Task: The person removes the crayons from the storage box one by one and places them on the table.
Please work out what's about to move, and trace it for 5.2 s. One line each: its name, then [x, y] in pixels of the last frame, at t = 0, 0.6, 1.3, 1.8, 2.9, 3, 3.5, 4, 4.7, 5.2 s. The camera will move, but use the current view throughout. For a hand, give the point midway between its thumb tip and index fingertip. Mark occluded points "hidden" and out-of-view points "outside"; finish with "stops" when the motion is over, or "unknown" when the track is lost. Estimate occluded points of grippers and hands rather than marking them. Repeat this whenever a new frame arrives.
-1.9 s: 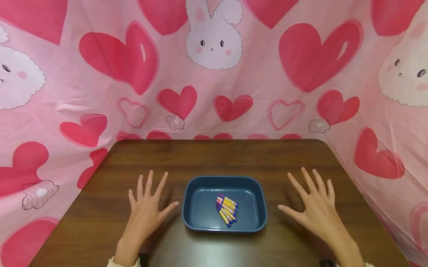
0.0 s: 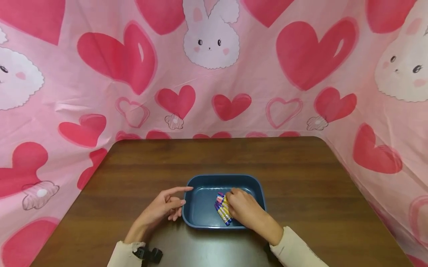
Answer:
peach crayon with yellow wrapper: [227, 201] [233, 196] [243, 195] [263, 185] [272, 197] stops
right hand: [230, 206] [236, 202] [245, 200] [266, 190] [273, 201] [273, 201] [278, 201] [274, 193] [249, 179] [232, 189]

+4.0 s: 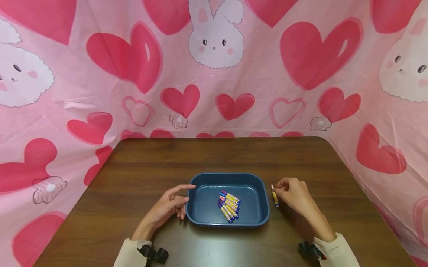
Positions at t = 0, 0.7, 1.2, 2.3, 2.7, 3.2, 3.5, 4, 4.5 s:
purple crayon with yellow wrapper: [231, 197] [231, 197] [231, 197] [229, 196] [229, 196] [230, 195] [231, 192] [233, 185] [256, 184]
right hand: [277, 192] [252, 177] [235, 187] [227, 198] [227, 197] [227, 195] [228, 193] [231, 187] [256, 184]

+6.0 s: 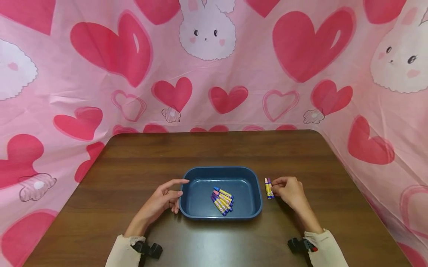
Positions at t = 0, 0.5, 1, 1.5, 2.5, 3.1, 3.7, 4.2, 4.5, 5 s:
blue crayon with yellow wrapper: [223, 192] [223, 192] [223, 192] [223, 191] [223, 193] [224, 192] [230, 190] [233, 180] [240, 181] [257, 177]
right hand: [273, 189] [273, 188] [254, 176] [222, 189] [221, 193] [224, 194] [230, 193] [233, 183] [240, 185] [258, 179]

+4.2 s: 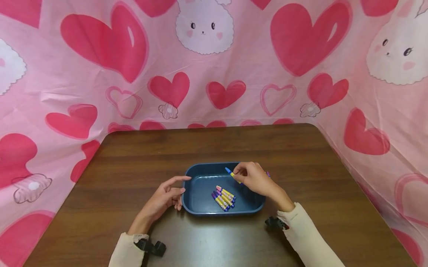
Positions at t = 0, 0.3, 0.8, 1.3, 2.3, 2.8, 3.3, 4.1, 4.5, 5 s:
blue crayon with yellow wrapper: [233, 175] [240, 176] [258, 172] [273, 174] [273, 181] stops
right hand: [233, 178] [241, 180] [258, 174] [275, 175] [276, 182] [276, 184] [278, 181] [249, 175] [233, 177] [226, 192]

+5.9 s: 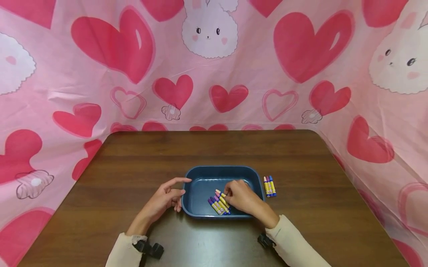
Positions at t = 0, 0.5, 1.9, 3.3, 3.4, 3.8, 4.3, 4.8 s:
pale peach crayon with yellow wrapper: [225, 196] [225, 192] [259, 178] [276, 186] stops
right hand: [224, 198] [225, 194] [259, 180] [279, 188] [279, 188] [278, 188] [278, 189] [280, 184]

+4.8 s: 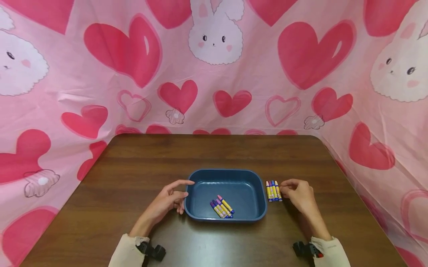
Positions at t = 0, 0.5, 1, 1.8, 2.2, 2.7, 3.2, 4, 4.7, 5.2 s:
pink crayon with yellow wrapper: [226, 204] [226, 204] [226, 204] [226, 202] [225, 202] [225, 202] [225, 203] [229, 194] [251, 187] [273, 182]
right hand: [282, 188] [265, 179] [238, 178] [225, 199] [226, 205] [226, 206] [226, 206] [229, 197] [252, 189] [274, 183]

